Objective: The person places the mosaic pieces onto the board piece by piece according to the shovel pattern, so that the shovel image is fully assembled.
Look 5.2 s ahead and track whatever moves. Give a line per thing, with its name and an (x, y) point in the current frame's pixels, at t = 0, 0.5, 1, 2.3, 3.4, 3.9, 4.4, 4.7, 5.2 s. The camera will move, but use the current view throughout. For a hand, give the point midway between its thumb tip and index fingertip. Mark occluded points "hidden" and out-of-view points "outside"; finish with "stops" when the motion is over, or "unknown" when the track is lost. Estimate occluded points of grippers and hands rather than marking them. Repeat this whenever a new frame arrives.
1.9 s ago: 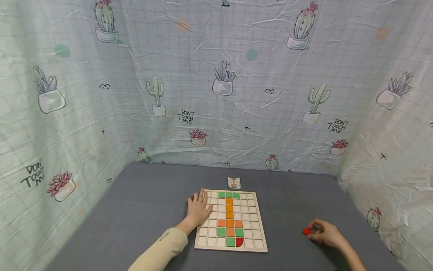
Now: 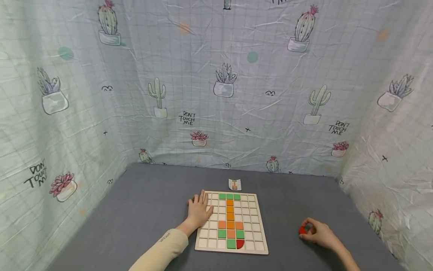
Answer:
red quarter-circle mosaic piece: (303, 230) (293, 230) (279, 232) (239, 240) (223, 243) stops
right hand: (300, 234) (289, 233) (275, 234) (237, 244) (220, 246) stops

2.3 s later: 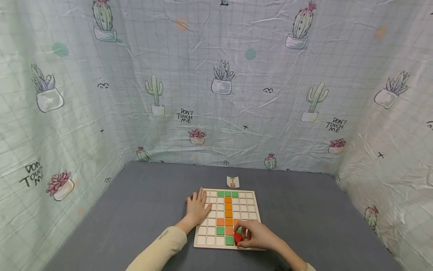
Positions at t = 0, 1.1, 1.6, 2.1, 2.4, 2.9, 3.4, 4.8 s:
red quarter-circle mosaic piece: (237, 237) (221, 241) stops
right hand: (235, 241) (219, 244) (219, 244) (218, 243) (218, 243) (220, 242) stops

